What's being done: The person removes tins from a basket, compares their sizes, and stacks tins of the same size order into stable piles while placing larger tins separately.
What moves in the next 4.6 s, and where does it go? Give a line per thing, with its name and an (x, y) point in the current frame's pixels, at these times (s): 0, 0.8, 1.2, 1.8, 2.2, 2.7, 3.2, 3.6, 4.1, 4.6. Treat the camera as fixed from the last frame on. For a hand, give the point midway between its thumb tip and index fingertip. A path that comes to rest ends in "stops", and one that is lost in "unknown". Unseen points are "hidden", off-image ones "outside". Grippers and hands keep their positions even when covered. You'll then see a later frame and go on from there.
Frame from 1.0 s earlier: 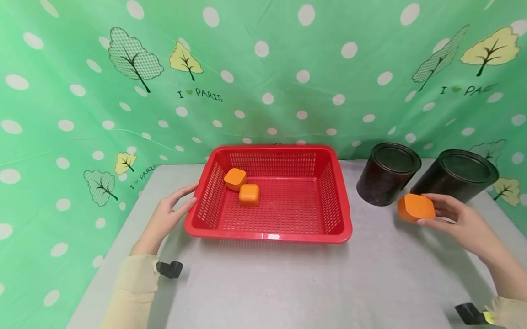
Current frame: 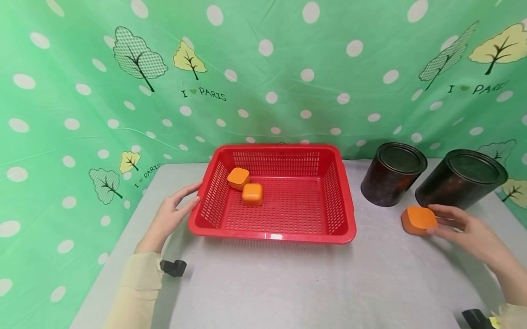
orange square tin: (239, 178) (239, 178) (239, 178) (239, 178) (239, 178) (239, 178) (235, 183) (231, 200) (231, 206) (227, 197)
right hand: (429, 218) (431, 208) (413, 201) (353, 162) (277, 131) (231, 149) (233, 177) (228, 198) (228, 205) (225, 196)

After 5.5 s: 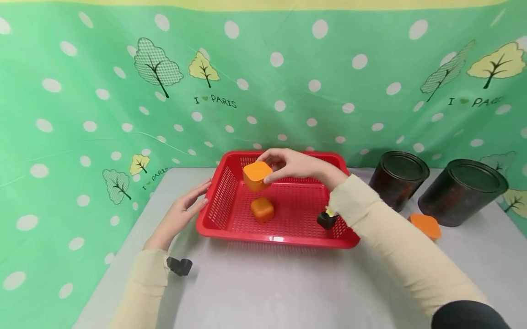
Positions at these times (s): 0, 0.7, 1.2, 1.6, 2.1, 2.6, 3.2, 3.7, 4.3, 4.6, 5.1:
orange square tin: (258, 175) (337, 173) (398, 196) (421, 208) (428, 214) (433, 218) stops
right hand: (257, 174) (337, 171) (403, 197) (426, 209) (436, 214) (441, 218) (441, 219) (441, 216) (452, 213) (458, 212) (442, 203)

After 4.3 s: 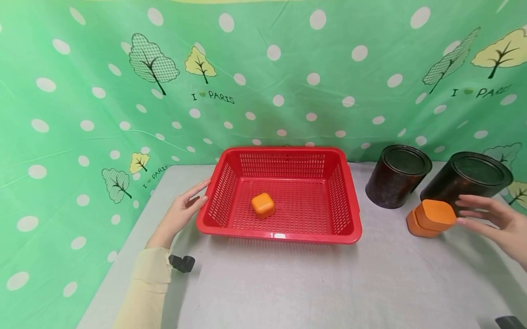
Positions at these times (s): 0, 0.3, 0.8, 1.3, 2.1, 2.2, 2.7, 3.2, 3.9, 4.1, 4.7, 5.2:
orange rounded square tin: (263, 205) (263, 205) (263, 205) (263, 205) (263, 205) (263, 205) (263, 205) (259, 207) (252, 190) (252, 187) (254, 169) (294, 160)
right hand: (455, 208) (461, 207) (444, 198) (398, 179) (269, 149) (261, 153) (251, 198) (255, 209) (247, 188) (245, 185) (250, 170) (285, 159)

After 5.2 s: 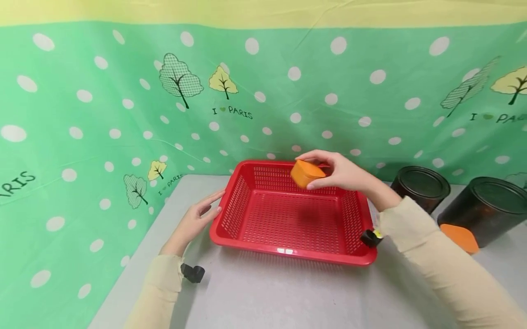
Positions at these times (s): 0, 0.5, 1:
orange rounded square tin: (308, 175) (389, 193) (452, 220)
right hand: (300, 173) (381, 192) (445, 218)

